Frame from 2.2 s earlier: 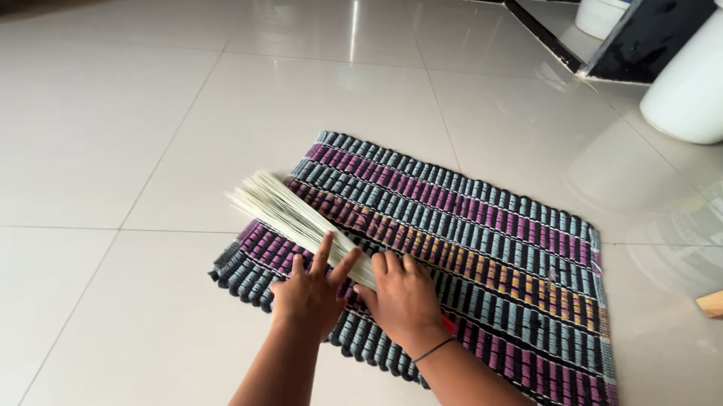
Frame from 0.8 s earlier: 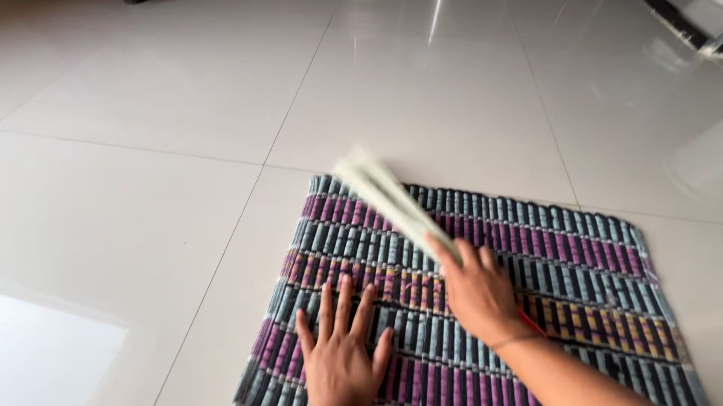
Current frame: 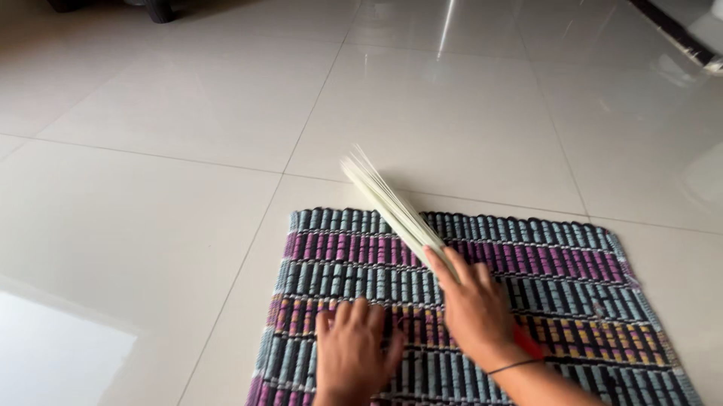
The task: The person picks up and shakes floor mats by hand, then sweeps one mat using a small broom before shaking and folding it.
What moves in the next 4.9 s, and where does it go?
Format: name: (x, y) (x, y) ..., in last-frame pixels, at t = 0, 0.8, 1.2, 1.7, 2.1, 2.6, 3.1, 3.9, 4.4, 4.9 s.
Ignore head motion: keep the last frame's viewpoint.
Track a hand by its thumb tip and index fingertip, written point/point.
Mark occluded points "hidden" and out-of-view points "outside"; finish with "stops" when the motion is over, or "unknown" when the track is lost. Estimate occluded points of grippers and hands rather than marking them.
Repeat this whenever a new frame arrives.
striped woven floor mat: (458, 327) (456, 344) (445, 349) (427, 361) (417, 356) (410, 373) (397, 363) (373, 330) stops
small broom with red handle: (438, 257) (405, 264) (448, 274) (385, 316) (468, 273) (399, 321) (436, 279) (432, 311) (455, 271) (419, 289)
left hand: (396, 344)/(373, 323) (367, 338)/(319, 298) (357, 351)/(305, 315) (385, 334)/(344, 295) (377, 334)/(324, 291) (411, 354)/(381, 308) (431, 339)/(385, 290) (397, 306)/(344, 269) (402, 317)/(375, 274) (409, 322)/(367, 283)
right hand: (448, 287)/(429, 249) (426, 300)/(411, 264) (468, 307)/(446, 267) (409, 347)/(396, 314) (479, 308)/(481, 269) (432, 355)/(403, 318) (458, 314)/(444, 275) (464, 334)/(434, 300) (486, 316)/(471, 270) (468, 311)/(430, 287)

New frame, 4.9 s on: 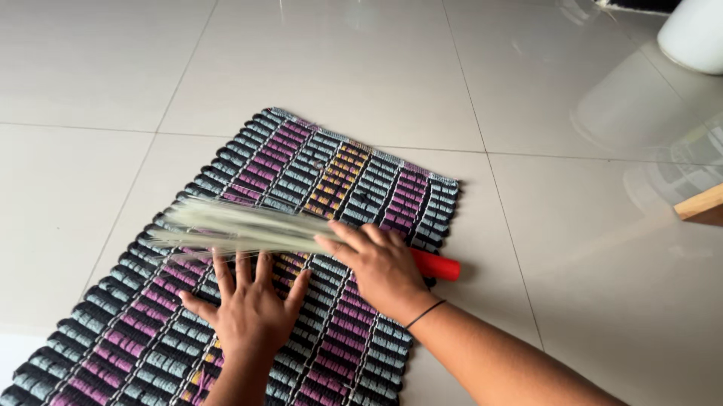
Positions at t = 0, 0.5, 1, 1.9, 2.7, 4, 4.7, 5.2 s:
striped woven floor mat: (271, 288) (240, 278) (247, 272) (250, 280) (262, 276) (257, 286) (242, 294) (232, 285)
small broom with red handle: (311, 239) (282, 253) (328, 203) (225, 289) (269, 273) (237, 330) (286, 305) (374, 238)
left hand: (305, 273)/(262, 241) (278, 269)/(235, 244) (300, 269)/(249, 238) (232, 287)/(186, 256) (241, 293)/(189, 266) (248, 317)/(222, 291) (243, 302)/(202, 288) (259, 300)/(216, 281)
right hand: (360, 254)/(321, 236) (331, 274)/(298, 235) (366, 243)/(351, 201) (284, 299)/(263, 262) (321, 292)/(287, 262) (302, 337)/(270, 306) (336, 313)/(309, 279) (407, 258)/(390, 219)

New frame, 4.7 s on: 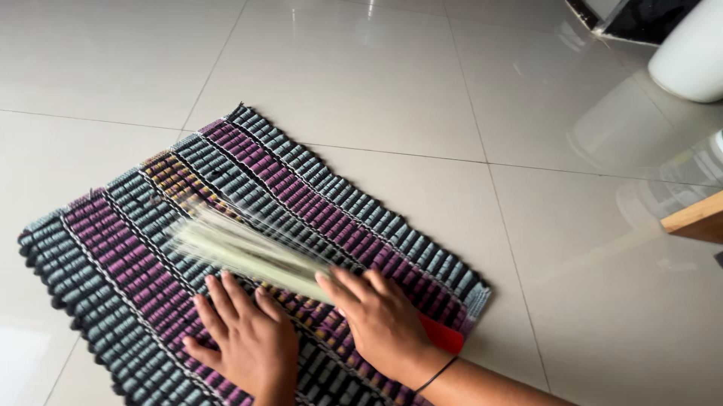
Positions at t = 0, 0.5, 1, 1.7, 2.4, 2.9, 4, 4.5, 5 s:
striped woven floor mat: (260, 282) (250, 273) (263, 264) (275, 261) (200, 208) (317, 239) (192, 198) (241, 208) (321, 189)
small broom with red handle: (316, 282) (392, 230) stops
left hand: (261, 290)/(223, 274) (276, 289)/(235, 269) (210, 377)/(261, 283) (262, 257)/(266, 220) (75, 129)/(60, 101) (241, 126)/(212, 119) (44, 53)/(35, 56) (126, 25)/(151, 29) (102, 12)/(153, 23)
right hand: (350, 304)/(326, 269) (418, 255)/(403, 217) (281, 314)/(289, 245) (290, 249)/(298, 225) (284, 147)/(276, 119) (134, 220)/(232, 135) (303, 29)/(285, 6) outside outside

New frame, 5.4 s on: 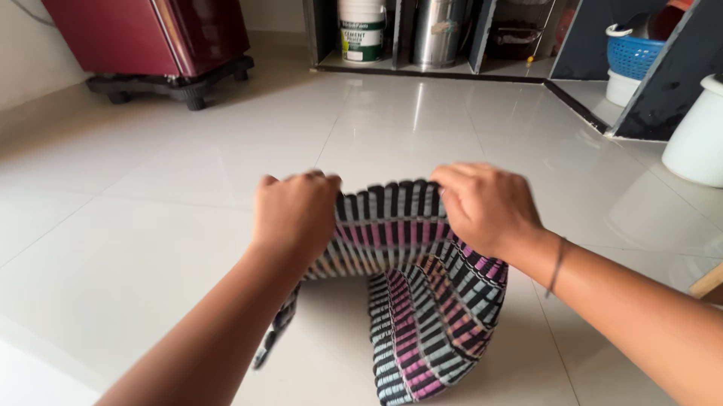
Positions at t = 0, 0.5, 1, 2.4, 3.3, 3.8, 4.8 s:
striped woven floor mat: (401, 265) (392, 278) (357, 257) (425, 304) (380, 324) (392, 310) (392, 310)
small broom with red handle: (471, 242) (471, 242) (471, 242) (471, 242) (471, 242) (471, 242) (486, 176)
left hand: (315, 199)/(327, 194) (300, 193)/(326, 173) (271, 152)/(273, 151) (358, 210)/(358, 208) (391, 277)/(380, 255) (411, 261)/(402, 242) (447, 252)/(430, 241)
right hand: (448, 184)/(437, 186) (417, 181)/(410, 174) (447, 140)/(436, 144) (434, 213)/(440, 217) (398, 275)/(396, 249) (416, 258)/(410, 238) (448, 239)/(450, 214)

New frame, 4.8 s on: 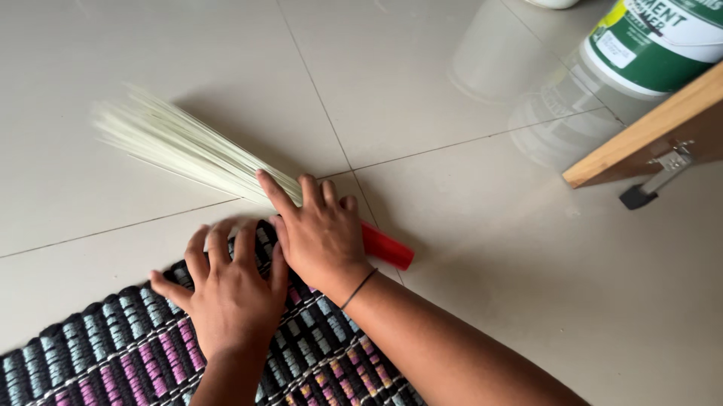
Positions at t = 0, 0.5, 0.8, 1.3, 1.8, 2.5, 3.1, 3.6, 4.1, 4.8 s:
striped woven floor mat: (232, 355) (251, 358) (261, 342) (255, 358) (235, 366) (219, 377) (188, 352) (185, 340) (183, 328) (172, 340)
small broom with red handle: (254, 183) (270, 163) (259, 128) (273, 328) (292, 267) (255, 278) (156, 327) (227, 303) (358, 269) (332, 267)
left hand: (282, 245)/(249, 225) (278, 248)/(288, 223) (264, 221)/(259, 197) (243, 322)/(207, 282) (229, 322)/(190, 280) (222, 332)/(187, 282) (240, 332)/(188, 287) (206, 322)/(144, 284) (205, 319)/(139, 282) (205, 318)/(139, 280)
right hand: (278, 219)/(269, 171) (296, 214)/(315, 154) (304, 211)/(319, 139) (295, 348)/(288, 288) (333, 296)/(320, 238) (308, 296)/(291, 245) (235, 336)/(203, 285) (282, 316)/(252, 265) (368, 273)/(344, 225) (356, 267)/(333, 221)

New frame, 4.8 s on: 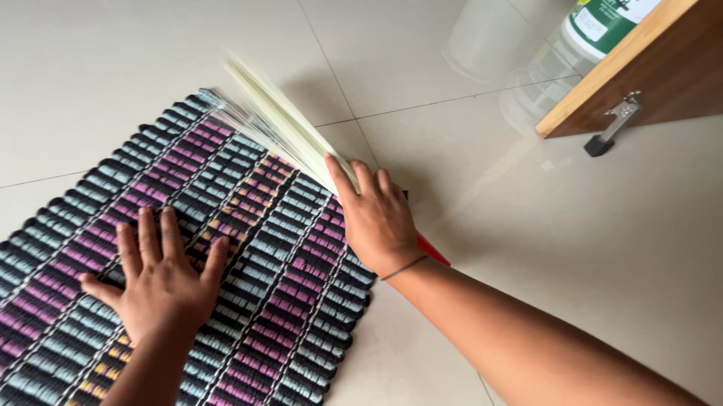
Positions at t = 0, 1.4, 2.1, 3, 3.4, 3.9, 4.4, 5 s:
striped woven floor mat: (192, 265) (187, 285) (183, 290) (150, 313) (172, 329) (176, 306) (213, 268) (204, 269)
small broom with red handle: (328, 169) (278, 142) (222, 180) (121, 235) (59, 303) (93, 257) (92, 283) (115, 279)
left hand: (221, 242)/(164, 208) (217, 248)/(169, 216) (204, 258)/(166, 229) (164, 304)/(153, 258) (66, 349)/outside outside outside/(26, 368) (21, 335)/(56, 352)
right hand: (352, 199)/(331, 153) (301, 175)/(285, 130) (257, 217)/(238, 175) (187, 243)/(138, 223) (130, 315)/(74, 284) (134, 280)/(100, 243) (139, 304)/(84, 273) (146, 320)/(103, 278)

